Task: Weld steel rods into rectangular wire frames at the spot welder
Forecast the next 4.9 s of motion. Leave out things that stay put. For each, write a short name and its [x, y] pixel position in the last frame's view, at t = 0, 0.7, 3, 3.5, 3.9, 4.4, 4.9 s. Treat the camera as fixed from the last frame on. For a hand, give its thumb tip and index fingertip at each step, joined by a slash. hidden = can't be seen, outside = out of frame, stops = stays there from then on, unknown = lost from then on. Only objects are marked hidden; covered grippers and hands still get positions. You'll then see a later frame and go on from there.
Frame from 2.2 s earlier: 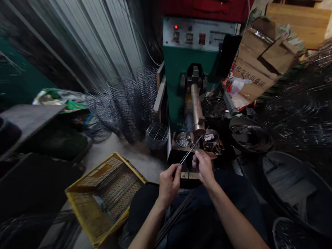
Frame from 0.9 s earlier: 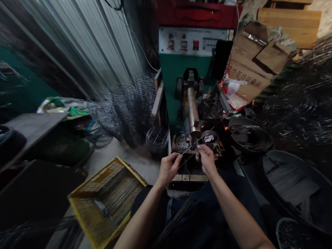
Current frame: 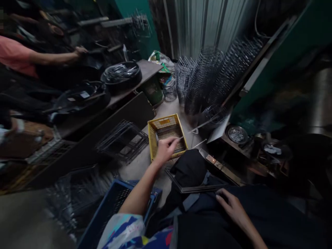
rectangular wire frame: hidden hidden [257, 203] [233, 192] [251, 193] [263, 203] [260, 199]
straight steel crossbar rod: hidden hidden hidden outside outside [276, 210] [263, 208]
right hand: [218, 196]/[216, 197] [217, 193]/[216, 195] outside outside outside outside/[266, 212] outside/[262, 212]

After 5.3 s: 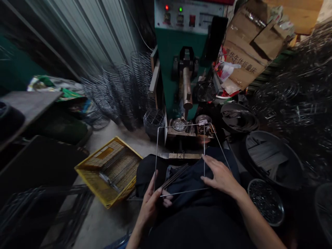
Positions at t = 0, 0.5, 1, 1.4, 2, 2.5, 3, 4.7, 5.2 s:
rectangular wire frame: [192, 156] [191, 157] [193, 156] [193, 155] [189, 137] [181, 104] [180, 102] hidden hidden
straight steel crossbar rod: [204, 152] [191, 157] [193, 156] [192, 155] [189, 137] [181, 103] [179, 102] hidden hidden
left hand: [163, 187]/[155, 174] [161, 192]/[152, 177] [164, 192]/[155, 175] [164, 190]/[155, 173] [166, 167]/[158, 154] [164, 122]/[156, 116] [162, 120]/[155, 114] unknown
right hand: [203, 178]/[201, 155] [200, 196]/[191, 168] [202, 195]/[192, 168] [202, 192]/[192, 166] [197, 168]/[191, 147] [183, 115]/[186, 116] [183, 114]/[185, 114] [269, 164]/[262, 162] [267, 193]/[268, 192]

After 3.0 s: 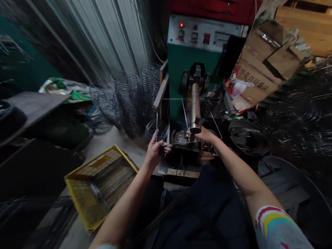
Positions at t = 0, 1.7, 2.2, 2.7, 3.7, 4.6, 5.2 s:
rectangular wire frame: [187, 121] hidden hidden hidden [203, 169] [201, 161] [188, 154]
small metal sleeve: hidden hidden hidden hidden [251, 192] [207, 164] [192, 154]
right hand: [189, 134]/[191, 135] [296, 214]/[285, 208] [288, 245]/[288, 243] [290, 245]/[289, 244] [257, 194]/[251, 190] [208, 164]/[208, 169] [193, 154]/[193, 158]

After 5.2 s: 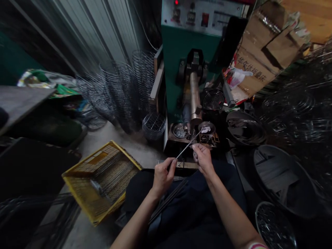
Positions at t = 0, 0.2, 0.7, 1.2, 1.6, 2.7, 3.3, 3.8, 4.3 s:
rectangular wire frame: [188, 146] [187, 145] [186, 141] [185, 140] [184, 141] [192, 134] [192, 144] [65, 188] hidden
small metal sleeve: [192, 146] [191, 145] [191, 142] [191, 139] [190, 138] hidden hidden hidden hidden
left hand: [176, 162]/[178, 162] [174, 160]/[177, 161] [175, 157]/[177, 158] [175, 154]/[177, 155] [175, 153]/[177, 155] [178, 144]/[179, 147] [177, 149]/[178, 151] [42, 211]/[51, 207] [91, 208]/[92, 207]
right hand: [193, 145]/[193, 149] [191, 144]/[191, 148] [191, 141]/[192, 144] [190, 140]/[192, 143] [190, 139]/[192, 142] [195, 133]/[198, 140] [199, 153]/[200, 157] [196, 174]/[197, 174] [193, 174]/[194, 173]

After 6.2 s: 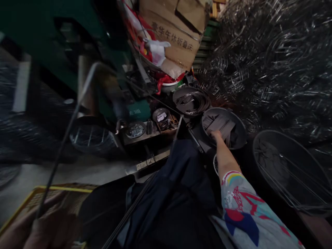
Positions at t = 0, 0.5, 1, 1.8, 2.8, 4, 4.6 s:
rectangular wire frame: hidden [111, 201] [99, 210] [126, 189] [136, 180] [131, 181] [125, 166]
straight steel crossbar rod: hidden hidden [180, 140] [146, 170] [134, 180] [132, 180] [127, 167]
right hand: [210, 132]/[212, 132] [214, 129]/[213, 129] [190, 152]/[186, 142] [162, 204]/[149, 185] [153, 218]/[137, 200] [154, 222]/[134, 206] [146, 202]/[132, 186]

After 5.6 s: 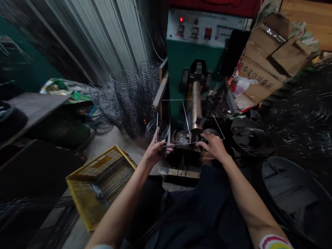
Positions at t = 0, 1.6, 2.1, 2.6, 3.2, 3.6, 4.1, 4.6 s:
rectangular wire frame: [187, 122] hidden hidden [202, 168] [206, 169] [193, 165] [195, 161] [188, 157]
small metal sleeve: hidden hidden hidden hidden [266, 221] [223, 177] [201, 160] [193, 157]
right hand: [198, 143]/[197, 134] [288, 242]/[288, 240] [287, 245]/[289, 246] [283, 243]/[281, 236] [268, 223]/[265, 224] [226, 180]/[223, 183] [201, 159]/[200, 163] [194, 157]/[194, 160]

